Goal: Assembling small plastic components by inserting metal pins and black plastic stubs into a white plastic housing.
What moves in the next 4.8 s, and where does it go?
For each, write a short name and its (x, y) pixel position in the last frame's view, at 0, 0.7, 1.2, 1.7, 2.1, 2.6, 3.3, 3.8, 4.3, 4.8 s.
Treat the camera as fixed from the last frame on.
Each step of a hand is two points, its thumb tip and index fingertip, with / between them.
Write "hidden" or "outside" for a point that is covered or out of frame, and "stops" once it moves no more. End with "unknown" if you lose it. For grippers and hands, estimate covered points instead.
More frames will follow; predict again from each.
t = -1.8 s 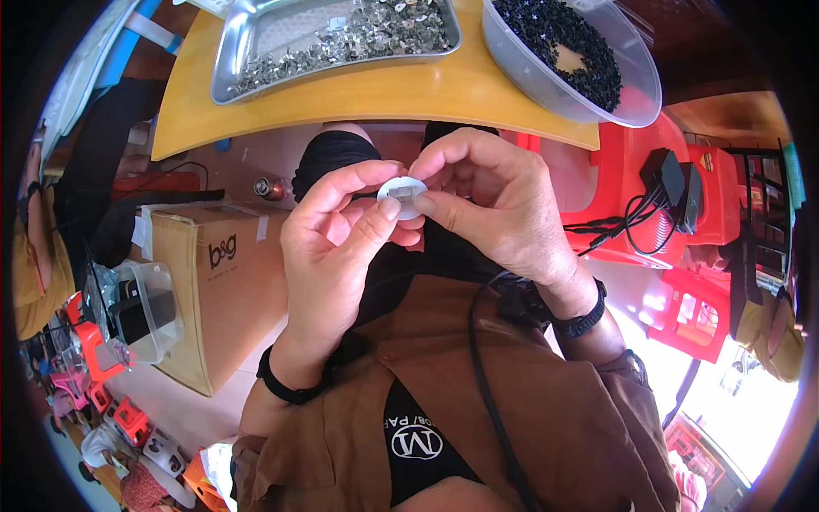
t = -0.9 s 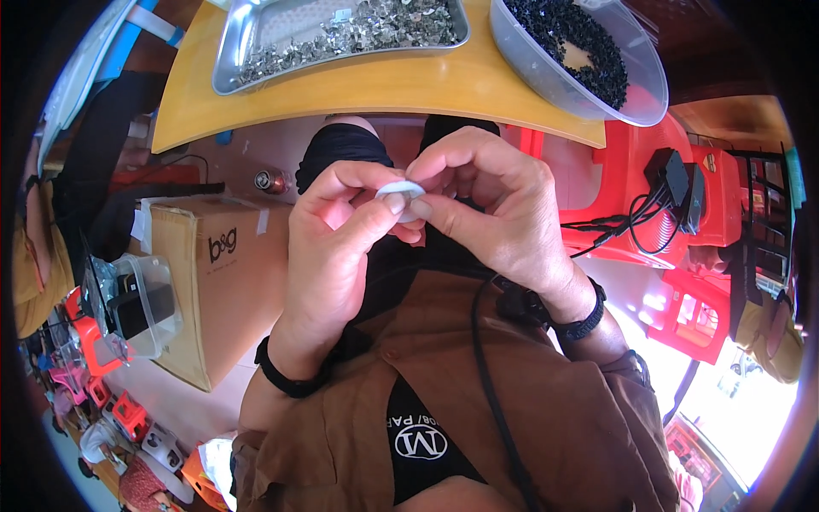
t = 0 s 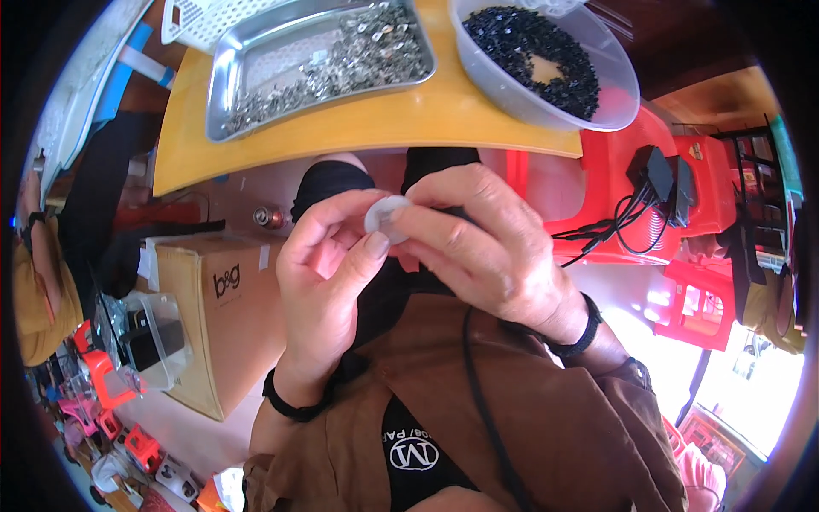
white round plastic housing: (389, 219) (360, 246) (376, 235) (409, 231) (401, 244) (402, 250) (402, 258) (391, 253) (398, 250) (407, 249)
small black plastic stub: hidden hidden (538, 59) (425, 208) (420, 224) (411, 231) (411, 238) (406, 234) (416, 234) (415, 239)
left hand: (377, 234)/(373, 191) (355, 242)/(346, 225) (365, 234)/(365, 203) (406, 223)/(414, 210) (410, 236)/(410, 227) (411, 237)/(410, 228) (403, 242)/(406, 233) (400, 242)/(400, 234) (411, 255)/(406, 232) (422, 275)/(396, 223)
right hand: (415, 236)/(401, 214) (545, 75)/(540, 66) (549, 69)/(547, 64) (441, 213)/(442, 201) (432, 233)/(429, 210) (426, 235)/(424, 222) (429, 241)/(426, 227) (431, 235)/(425, 215) (439, 234)/(435, 223) (436, 236)/(433, 228)

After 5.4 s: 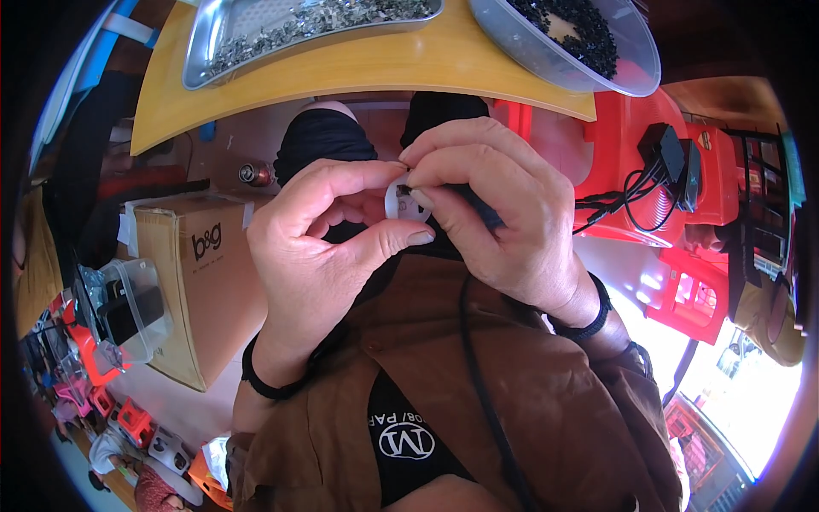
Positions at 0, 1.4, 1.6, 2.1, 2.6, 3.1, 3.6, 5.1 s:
white round plastic housing: (407, 202) (391, 178) (403, 174) (407, 181) (409, 169) (411, 171) (408, 169) (403, 179)
small black plastic stub: (404, 189) (388, 171) (398, 169) (400, 184) (402, 171) (404, 171) (402, 168) (401, 182)
left hand: (422, 230)/(398, 170) (404, 197)/(384, 155) (396, 193)/(390, 153) (394, 191)/(384, 170) (400, 186)/(389, 156) (400, 189)/(394, 164) (400, 187)/(393, 156) (392, 180)/(382, 163)
right hand: (432, 186)/(427, 176) (412, 177)/(419, 141) (419, 178)/(416, 144) (427, 186)/(420, 159) (414, 175)/(418, 151) (433, 168)/(421, 147) (424, 177)/(418, 144) (411, 186)/(424, 166)

